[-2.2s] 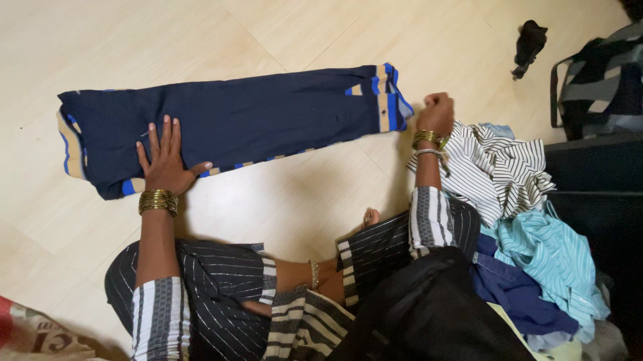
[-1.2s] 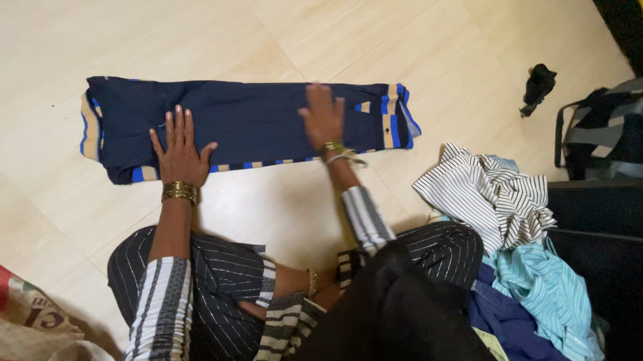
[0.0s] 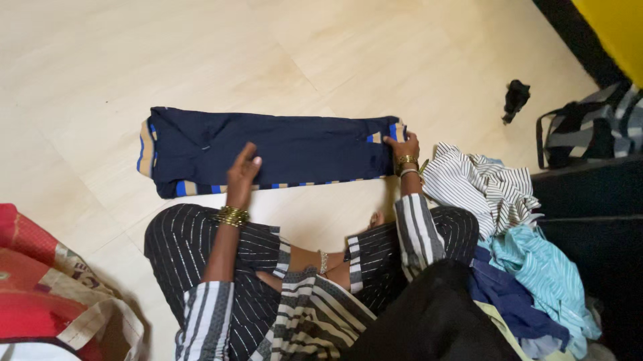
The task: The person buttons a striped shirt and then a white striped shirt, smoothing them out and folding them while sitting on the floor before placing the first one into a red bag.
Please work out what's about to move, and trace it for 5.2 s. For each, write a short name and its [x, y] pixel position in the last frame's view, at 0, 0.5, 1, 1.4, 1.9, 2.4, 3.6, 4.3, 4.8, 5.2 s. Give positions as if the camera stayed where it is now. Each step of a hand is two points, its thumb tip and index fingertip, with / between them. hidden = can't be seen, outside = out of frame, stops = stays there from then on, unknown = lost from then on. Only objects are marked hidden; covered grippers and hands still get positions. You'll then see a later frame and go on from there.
navy, blue and tan striped shirt: [273, 150] [238, 152] [231, 148] [234, 146] [238, 141] [306, 157] stops
left hand: [259, 159]/[249, 143] [261, 147]/[273, 146] [274, 142]/[261, 128] [278, 151]/[249, 130] [296, 169]/[278, 142] [252, 159]/[224, 153] [268, 157]/[272, 156] [315, 163]/[297, 140] [313, 162]/[295, 140] [296, 168]/[271, 150]
right hand: [380, 137]/[405, 129] [263, 146]/[276, 120] [287, 138]/[293, 117] [291, 138]/[294, 118] [331, 155]/[341, 154] [352, 145]/[363, 140] [357, 128]/[358, 118] [319, 146]/[336, 127] [315, 164]/[324, 143] [325, 171]/[337, 153]

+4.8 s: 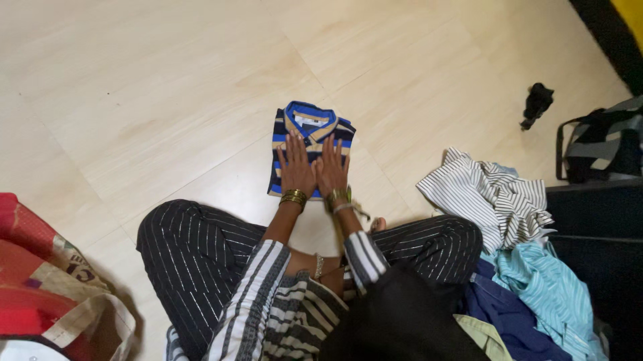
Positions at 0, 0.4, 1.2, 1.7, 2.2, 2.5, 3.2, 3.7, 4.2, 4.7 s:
navy, blue and tan striped shirt: [311, 152] [314, 155] [175, 170] outside outside outside hidden hidden hidden outside
white shirt with thin black stripes: [486, 199] [486, 199] [486, 199] [486, 199] [486, 199] [486, 199] [486, 199] [494, 186] [366, 111] [232, 88]
left hand: [316, 160]/[298, 135] [297, 165]/[273, 145] [163, 225]/[158, 206] outside outside [13, 312]/outside [346, 219]/[348, 203] [338, 204]/[336, 197] [289, 181]/[272, 176] [274, 189]/[267, 168]
right hand: [318, 161]/[329, 139] [328, 169]/[342, 151] [324, 172]/[308, 164] [313, 171]/[306, 165] [316, 172]/[310, 167] [318, 170]/[312, 165] [352, 188]/[354, 181] [508, 204]/[532, 200] [309, 181]/[310, 148] [341, 192]/[346, 176]

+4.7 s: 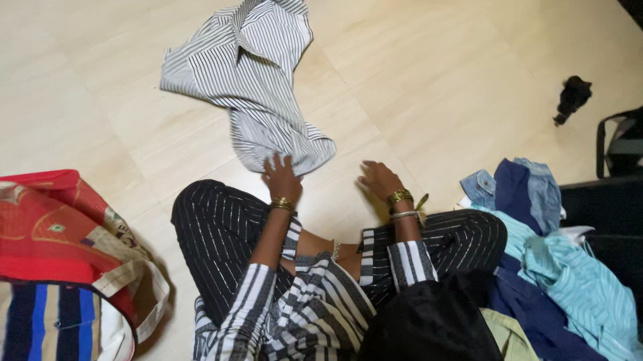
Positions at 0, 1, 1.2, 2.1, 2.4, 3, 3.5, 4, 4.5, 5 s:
white shirt with thin black stripes: [256, 82] [270, 83] [284, 41] [323, 108] [319, 113] [330, 113] [324, 113] [321, 108] [317, 110] [322, 115]
left hand: [294, 178]/[288, 158] [96, 20]/outside unknown
right hand: [358, 181]/[363, 167] [410, 58]/[417, 57] [447, 30]/[452, 28] [389, 152]/[397, 150] [366, 178]/[366, 177] [315, 199]/[323, 199] [351, 158]/[353, 144] [360, 153]/[371, 130] [367, 198]/[365, 201] [329, 171]/[334, 174]

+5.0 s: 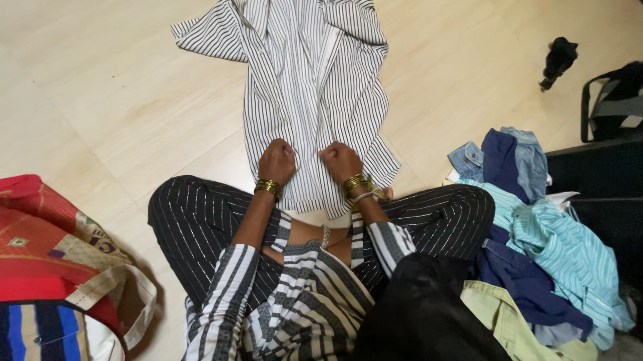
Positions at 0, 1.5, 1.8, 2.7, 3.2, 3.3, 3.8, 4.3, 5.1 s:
left hand: [288, 151]/[287, 150] [288, 150]/[292, 149] [297, 154]/[298, 153] [305, 156]/[303, 153] [303, 155]/[301, 155] stops
right hand: [323, 153]/[328, 156] [341, 156]/[344, 157] [338, 147]/[338, 147] [312, 160]/[317, 151] [310, 158]/[319, 150] [310, 159]/[318, 150] [317, 158]/[315, 150] [309, 160]/[314, 152] [302, 161]/[309, 153]

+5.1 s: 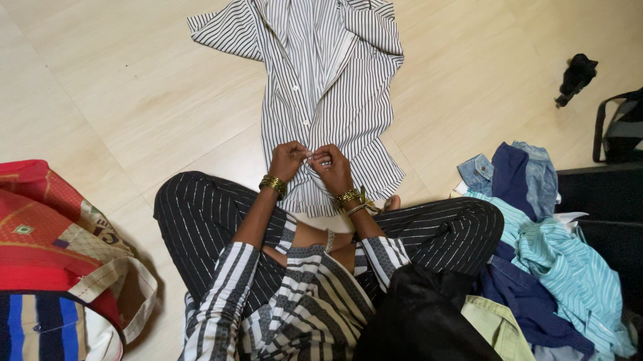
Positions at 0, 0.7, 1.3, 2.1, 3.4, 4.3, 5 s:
left hand: [309, 152]/[306, 154] [310, 155]/[304, 147] [309, 156]/[304, 145] [309, 155]/[304, 147] [290, 184]/[287, 177] [310, 178]/[304, 180] [321, 190]/[316, 190]
right hand: [309, 161]/[317, 154] [308, 160]/[317, 155] [310, 162]/[315, 155] [310, 163]/[317, 157] [324, 184]/[331, 166] [382, 163]/[378, 163] [329, 138]/[333, 139]

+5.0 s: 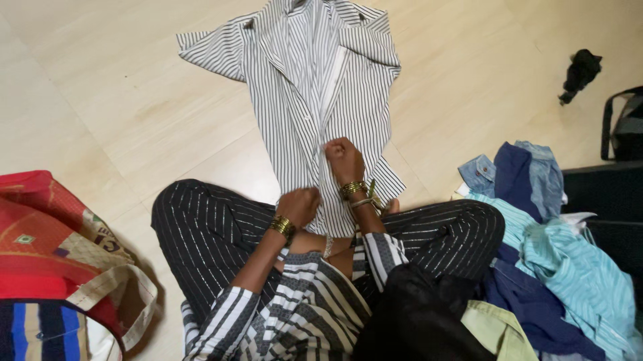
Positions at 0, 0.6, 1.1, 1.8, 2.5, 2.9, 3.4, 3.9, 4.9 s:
left hand: [320, 199]/[314, 199] [312, 153]/[310, 151] [315, 156]/[313, 155] [303, 164]/[304, 164] [304, 165]/[304, 166] [305, 166]/[303, 165] [308, 168]/[307, 166] [314, 168]/[311, 169] [304, 168]/[300, 166]
right hand: [326, 147]/[331, 147] [332, 153]/[333, 153] [329, 154]/[331, 151] [309, 168]/[315, 160] [310, 174]/[315, 170] [315, 170]/[312, 170] [318, 171]/[316, 167] [315, 172]/[318, 168] [313, 172]/[315, 170]

